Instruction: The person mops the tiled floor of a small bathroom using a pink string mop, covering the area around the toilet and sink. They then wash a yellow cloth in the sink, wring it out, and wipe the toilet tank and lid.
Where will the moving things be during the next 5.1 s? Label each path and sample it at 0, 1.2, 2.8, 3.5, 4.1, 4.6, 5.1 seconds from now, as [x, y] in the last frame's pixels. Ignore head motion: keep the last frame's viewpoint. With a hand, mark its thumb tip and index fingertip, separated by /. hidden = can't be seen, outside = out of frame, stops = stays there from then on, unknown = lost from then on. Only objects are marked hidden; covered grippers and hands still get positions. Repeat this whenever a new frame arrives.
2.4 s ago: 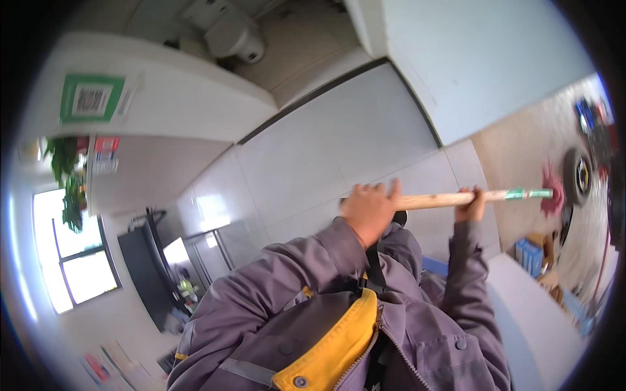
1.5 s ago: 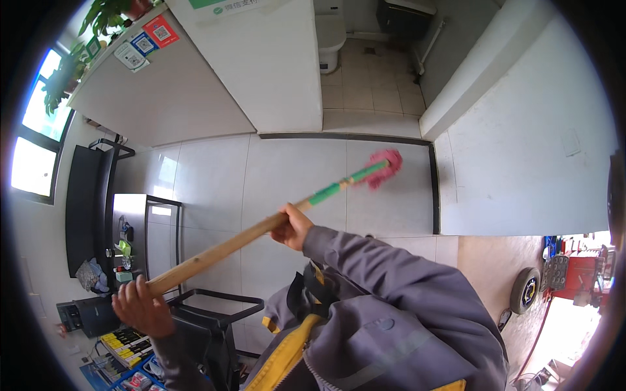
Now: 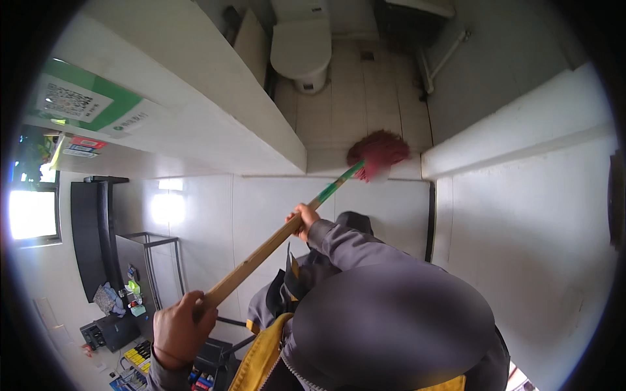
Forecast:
pink string mop with wooden handle: [313, 205] [352, 129] [363, 157] [340, 165] [356, 112] [377, 107] [376, 110]
left hand: [211, 312]/[198, 299] [354, 205]/[341, 195] [322, 251]/[318, 256] [290, 271]/[283, 278] [330, 193]/[322, 186] [363, 176]/[361, 177] [351, 178]/[350, 178]
right hand: [295, 206]/[293, 210] [341, 149]/[348, 157] [345, 192]/[349, 187] [318, 186]/[321, 194] [347, 126]/[348, 130] [367, 124]/[375, 130] [366, 127]/[376, 129]

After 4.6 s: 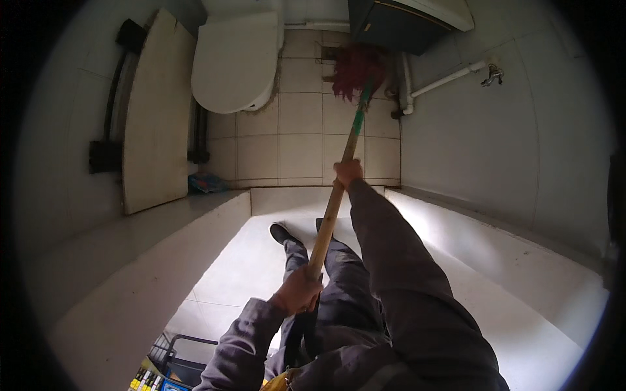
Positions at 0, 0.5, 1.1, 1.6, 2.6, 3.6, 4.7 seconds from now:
pink string mop with wooden handle: [349, 152] [348, 150] [320, 122] [259, 250] [259, 281] [372, 249] [379, 261]
left hand: [323, 288]/[320, 280] [307, 284]/[306, 279] [332, 270]/[329, 267] outside outside outside outside
right hand: [333, 162]/[342, 167] [330, 165]/[344, 165] [299, 140]/[303, 141] [249, 289]/[258, 289] [244, 284]/[247, 287] [329, 230]/[329, 232] [341, 245]/[339, 248]

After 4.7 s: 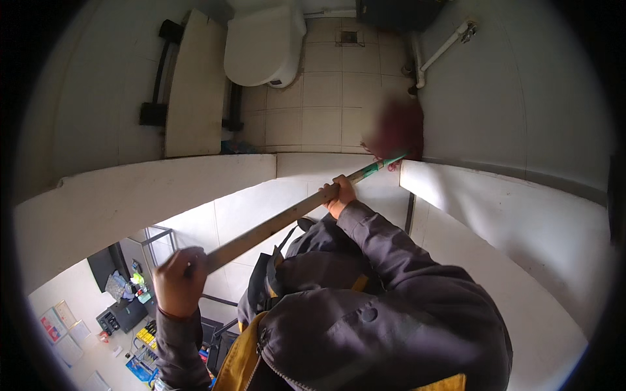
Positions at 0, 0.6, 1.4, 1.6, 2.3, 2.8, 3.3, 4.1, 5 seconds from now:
pink string mop with wooden handle: [350, 180] [275, 129] [356, 130] [353, 106] [301, 154] [224, 153] [228, 240] [309, 315] [212, 267]
left hand: [198, 260]/[196, 254] [136, 270]/[132, 256] [269, 242]/[265, 237] [282, 232]/[278, 216] [158, 274]/[155, 268] [175, 281]/[174, 282] [128, 352]/[125, 345] [182, 280]/[185, 278] [140, 357]/[137, 356]
right hand: [334, 181]/[333, 184] [259, 138]/[256, 142] [338, 140]/[337, 142] [339, 114]/[338, 120] [300, 157]/[301, 160] [250, 148]/[253, 152] [238, 199]/[240, 201] [304, 291]/[303, 289] [212, 230]/[213, 234]

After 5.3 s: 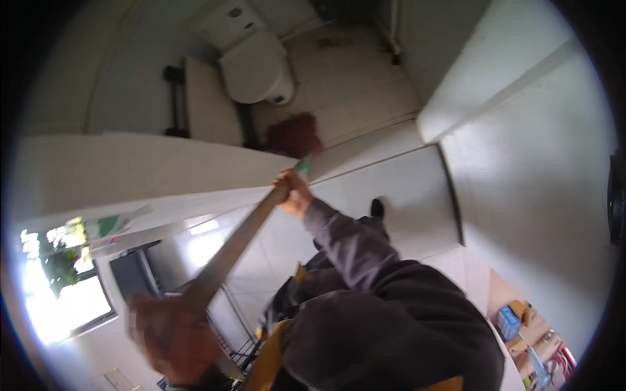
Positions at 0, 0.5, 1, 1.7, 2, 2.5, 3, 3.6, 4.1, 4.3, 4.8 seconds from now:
pink string mop with wooden handle: [294, 173] [361, 140] [313, 210] [244, 158] [314, 76] [338, 102] [285, 109] [285, 91] [267, 119] [286, 113] [260, 125]
left hand: [184, 324]/[171, 304] [212, 261]/[206, 244] [110, 251]/[110, 239] [105, 309]/[105, 299] [256, 209]/[249, 182] [179, 179]/[177, 176] [200, 213]/[190, 208] [229, 233]/[219, 213] [228, 264]/[222, 252] [191, 260]/[198, 261] [192, 280]/[213, 295]
right hand: [284, 172]/[286, 175] [353, 146]/[352, 149] [323, 196]/[319, 198] [246, 166]/[244, 169] [318, 93]/[320, 95] [330, 126]/[330, 129] [298, 125]/[297, 129] [298, 111]/[299, 114] [284, 148]/[287, 148] [305, 138]/[308, 138] [277, 151]/[280, 151]

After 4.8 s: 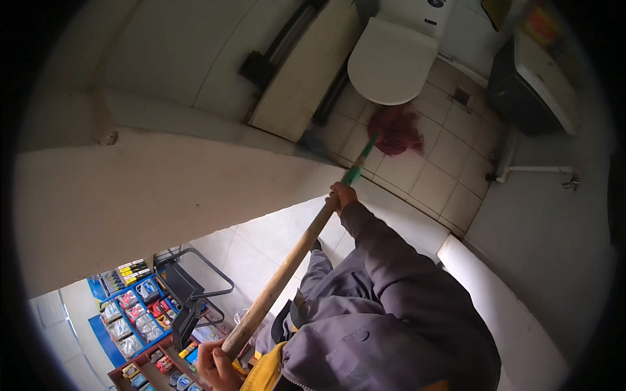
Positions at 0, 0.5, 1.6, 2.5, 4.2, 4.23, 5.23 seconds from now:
pink string mop with wooden handle: [343, 184] [376, 170] [383, 188] [363, 348] [303, 360] [304, 357] [291, 338]
left hand: [218, 347]/[224, 349] [256, 372]/[243, 349] [300, 381]/outside [120, 367]/[126, 344] [79, 330]/[77, 321] [78, 329]/[76, 322] [143, 303]/[148, 302]
right hand: [332, 184]/[334, 185] [358, 160]/[357, 163] [355, 179]/[351, 181] [365, 292]/[362, 292] [298, 367]/[291, 365] [299, 365]/[292, 363] [294, 309]/[293, 307]

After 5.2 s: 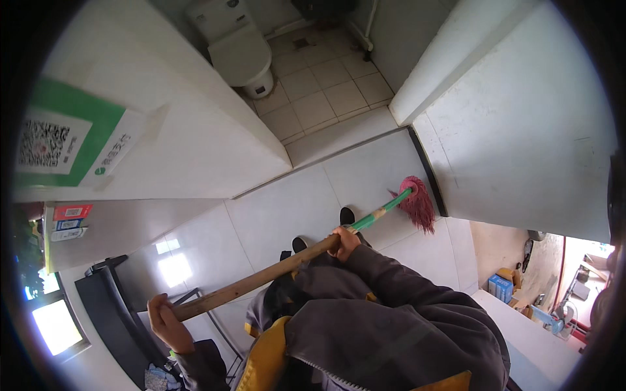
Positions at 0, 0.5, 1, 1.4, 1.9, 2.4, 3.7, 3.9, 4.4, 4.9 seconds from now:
pink string mop with wooden handle: [346, 232] [249, 259] [356, 220] [433, 235] [447, 285] [476, 282] [374, 311] [397, 307] [475, 291] [458, 285]
left hand: [160, 307]/[166, 302] [104, 330]/[105, 325] [295, 333]/[286, 318] [376, 319]/[389, 297] [405, 334]/[411, 318] [415, 330]/[417, 318] [221, 331]/[223, 324] [284, 353]/[285, 348] [401, 329]/[406, 322] [343, 301]/[345, 285]
right hand: [333, 230]/[332, 232] [233, 260]/[235, 266] [335, 216]/[333, 218] [405, 223]/[401, 223] [424, 269]/[421, 269] [461, 278]/[459, 279] [368, 320]/[361, 319] [380, 301]/[376, 299] [463, 285]/[460, 286] [471, 287]/[467, 286]

